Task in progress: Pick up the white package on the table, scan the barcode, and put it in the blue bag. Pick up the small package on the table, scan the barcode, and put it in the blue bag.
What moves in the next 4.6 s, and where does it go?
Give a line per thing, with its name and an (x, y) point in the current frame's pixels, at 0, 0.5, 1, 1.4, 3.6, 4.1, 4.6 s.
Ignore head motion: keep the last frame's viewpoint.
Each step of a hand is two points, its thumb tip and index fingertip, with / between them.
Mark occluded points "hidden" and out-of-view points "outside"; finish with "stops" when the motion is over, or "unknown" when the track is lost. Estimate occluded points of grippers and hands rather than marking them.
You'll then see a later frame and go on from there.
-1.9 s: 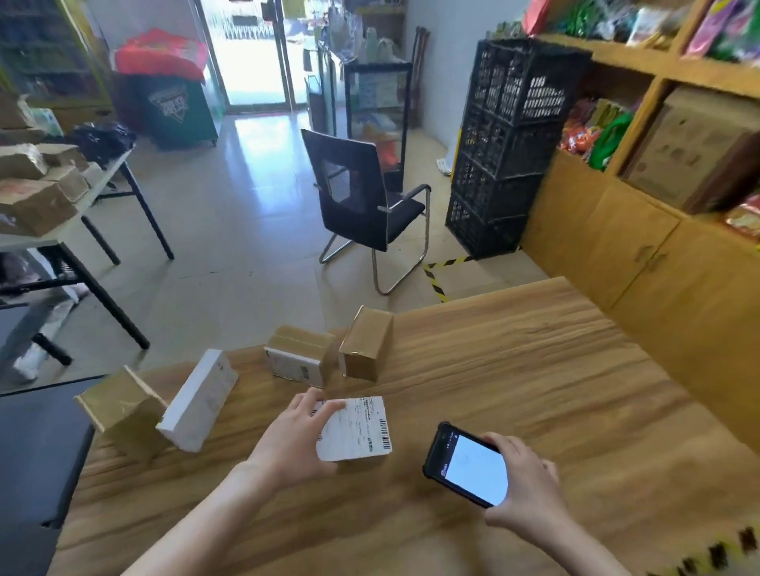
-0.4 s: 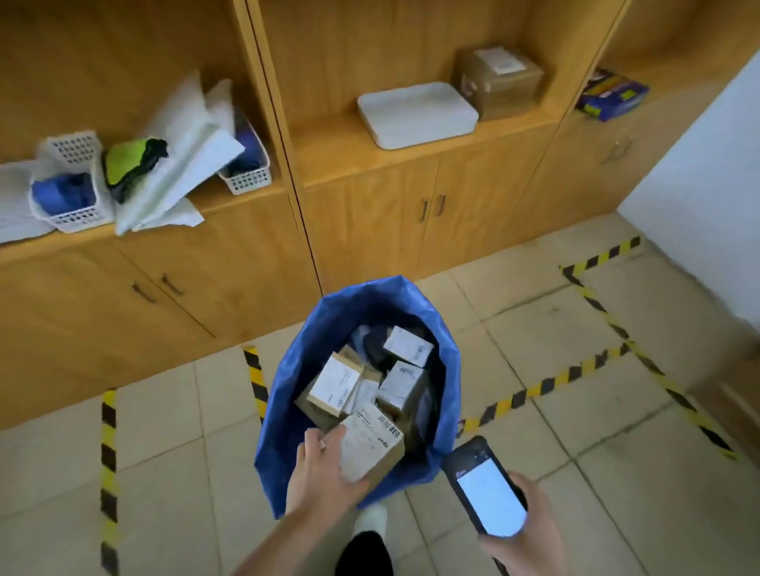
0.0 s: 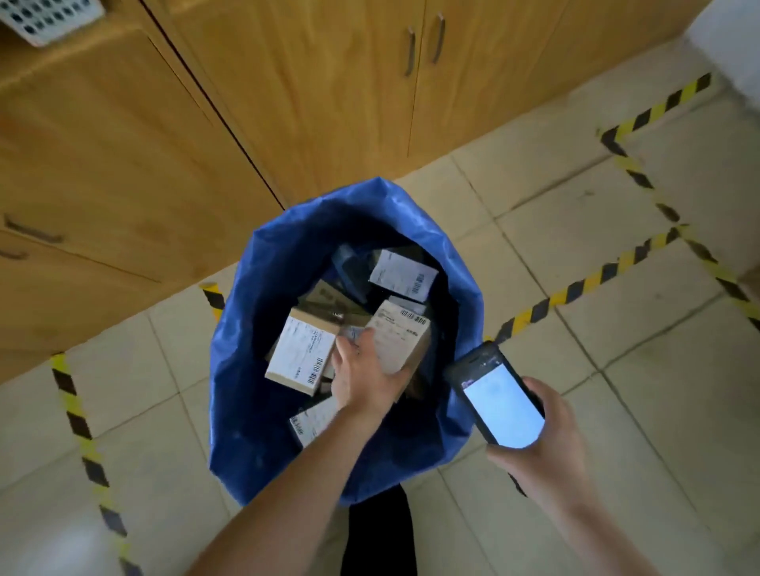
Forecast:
black handheld barcode scanner: (498, 400) (482, 384) (477, 423) outside hidden hidden hidden
cardboard box with white label: (398, 336) (379, 310) stops
left hand: (411, 362)/(370, 329) (406, 341)/(380, 309) (360, 372)/(355, 366) outside unknown
right hand: (488, 453)/(512, 383) (479, 432)/(502, 369) (472, 483)/(497, 398) outside/(443, 551) unknown

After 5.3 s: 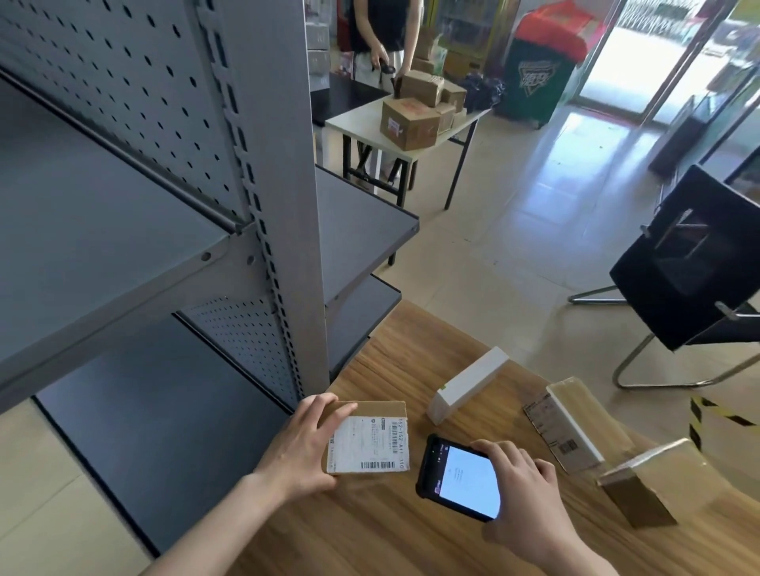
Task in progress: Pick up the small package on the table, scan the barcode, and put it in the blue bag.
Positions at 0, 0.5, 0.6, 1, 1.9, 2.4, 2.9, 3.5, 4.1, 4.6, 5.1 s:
black handheld barcode scanner: (461, 479) (467, 490) (473, 501) outside hidden hidden hidden hidden hidden hidden hidden
small brown cardboard box: (367, 438) (361, 446) (361, 452) (422, 525) outside hidden hidden hidden hidden hidden hidden
left hand: (340, 473)/(354, 400) (332, 473)/(353, 405) (332, 479)/(354, 410) (382, 547)/(425, 472) outside unknown
right hand: (477, 519)/(470, 431) (490, 525)/(482, 440) (495, 535)/(490, 448) outside unknown

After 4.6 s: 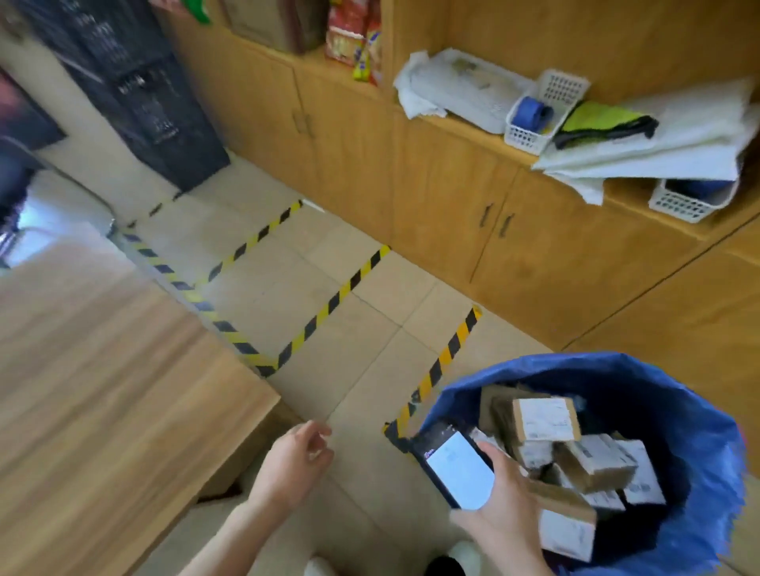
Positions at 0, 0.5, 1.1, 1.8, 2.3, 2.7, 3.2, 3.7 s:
black handheld barcode scanner: (455, 466) (77, 466) outside outside outside outside outside outside
left hand: (328, 454)/(333, 437) outside outside outside outside outside outside outside
right hand: (448, 511)/(475, 440) (61, 509)/(99, 411) outside outside outside outside outside outside

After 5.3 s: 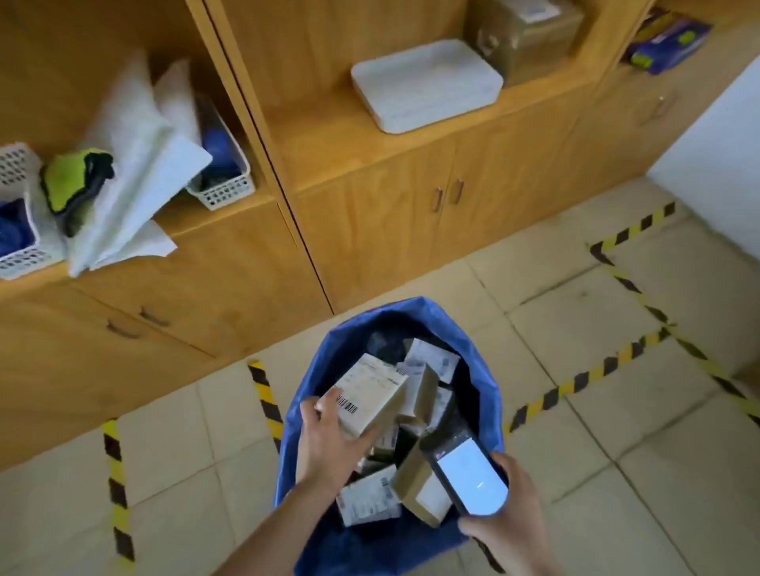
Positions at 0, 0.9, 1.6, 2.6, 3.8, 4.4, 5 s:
black handheld barcode scanner: hidden (428, 399) (402, 485) hidden hidden hidden hidden

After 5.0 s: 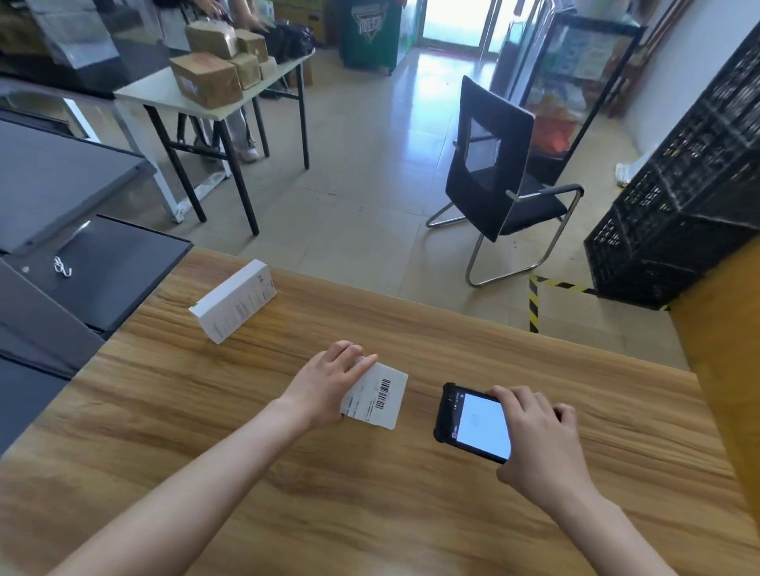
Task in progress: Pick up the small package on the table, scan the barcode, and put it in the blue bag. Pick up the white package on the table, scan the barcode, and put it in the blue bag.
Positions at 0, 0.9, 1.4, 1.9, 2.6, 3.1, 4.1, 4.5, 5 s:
black handheld barcode scanner: (475, 423) hidden hidden hidden hidden hidden outside outside (382, 417)
small brown cardboard box: (374, 394) outside outside outside outside outside stops
left hand: (350, 403)/(373, 347) outside unknown

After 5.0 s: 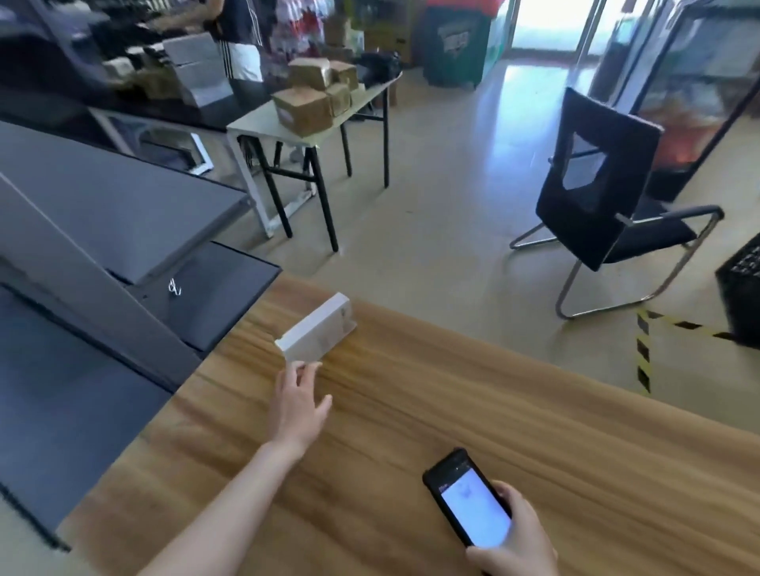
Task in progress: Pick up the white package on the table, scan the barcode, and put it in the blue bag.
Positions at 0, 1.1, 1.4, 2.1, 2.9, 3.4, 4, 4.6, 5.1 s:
black handheld barcode scanner: (469, 501) (442, 447) (449, 436) (478, 485) outside hidden hidden hidden hidden
flat white box: (316, 330) (345, 370) (364, 405) (380, 437) outside hidden hidden hidden hidden
left hand: (330, 394)/(318, 365) (330, 404)/(322, 351) (333, 433)/(349, 374) (348, 458)/(369, 398) outside unknown
right hand: (467, 548)/(483, 480) (439, 487)/(457, 424) (460, 477)/(463, 403) (508, 524)/(499, 442) outside unknown

